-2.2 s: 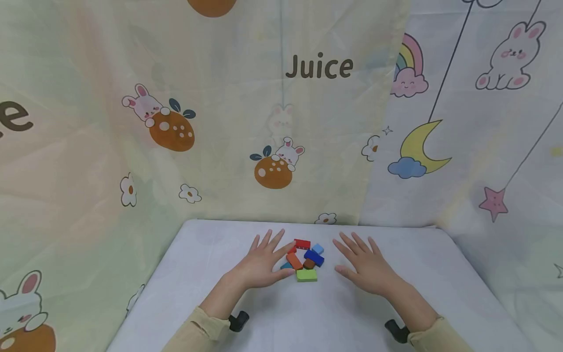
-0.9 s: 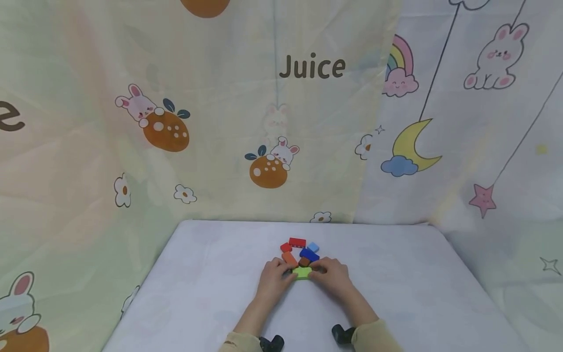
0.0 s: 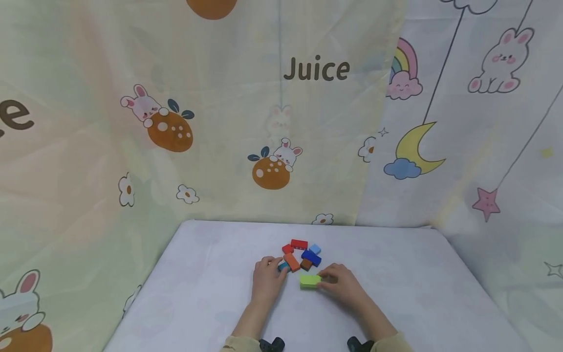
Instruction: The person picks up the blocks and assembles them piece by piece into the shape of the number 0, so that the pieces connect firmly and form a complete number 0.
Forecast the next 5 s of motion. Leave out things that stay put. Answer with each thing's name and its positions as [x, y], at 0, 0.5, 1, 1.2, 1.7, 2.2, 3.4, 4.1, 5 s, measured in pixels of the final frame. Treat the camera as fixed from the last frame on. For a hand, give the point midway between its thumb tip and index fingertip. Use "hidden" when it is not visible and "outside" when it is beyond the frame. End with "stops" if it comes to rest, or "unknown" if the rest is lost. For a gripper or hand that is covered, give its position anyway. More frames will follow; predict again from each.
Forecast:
lime green rectangular block: [310, 282] [315, 293] [315, 302] stops
teal square block: [283, 266] [284, 267] [284, 267] [284, 267] [284, 267] [284, 271] [294, 292] [295, 293] [298, 298]
left hand: [288, 266] [287, 269] [287, 270] [287, 269] [287, 270] [288, 274] [298, 295] [301, 297] [309, 307]
right hand: [318, 282] [323, 295] [324, 303] stops

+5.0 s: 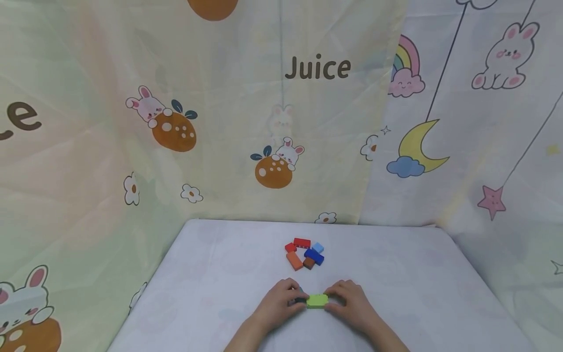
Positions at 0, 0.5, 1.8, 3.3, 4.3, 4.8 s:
right hand: [325, 303] [325, 303] [328, 290] [317, 259] [311, 264] [310, 263]

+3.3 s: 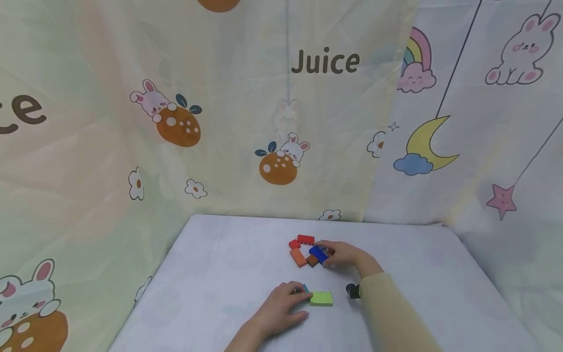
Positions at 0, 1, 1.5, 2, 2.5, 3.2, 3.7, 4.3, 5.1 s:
brown square block: [312, 260] [312, 260] [312, 258] [324, 260] [335, 278] [334, 286] stops
right hand: [321, 256] [315, 261] [314, 260] [326, 263] [337, 281] [336, 287] [336, 289] [336, 289] [336, 280]

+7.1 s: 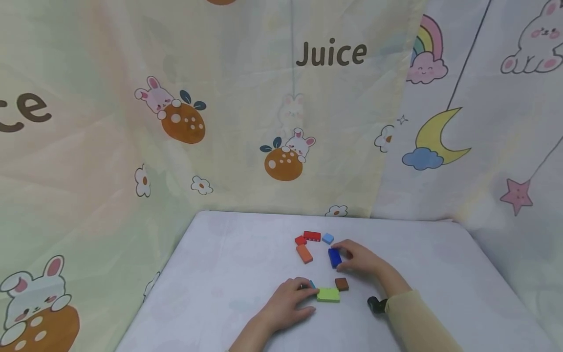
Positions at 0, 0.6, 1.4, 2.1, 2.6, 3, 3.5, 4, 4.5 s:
dark blue rectangular block: [334, 257] [334, 262] [341, 264] [345, 269] [346, 270] [343, 265] stops
right hand: [335, 259] [337, 258] [343, 261] [349, 265] [350, 266] [347, 261] [343, 262] stops

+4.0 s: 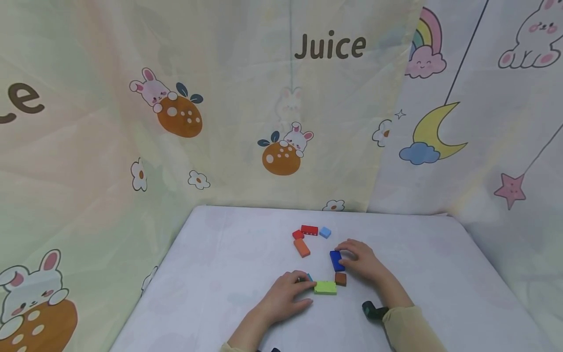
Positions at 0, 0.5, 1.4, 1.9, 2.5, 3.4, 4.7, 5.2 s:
orange rectangular block: [302, 247] [302, 247] [302, 247] [302, 247] [302, 247] [302, 247] [301, 260] [303, 260]

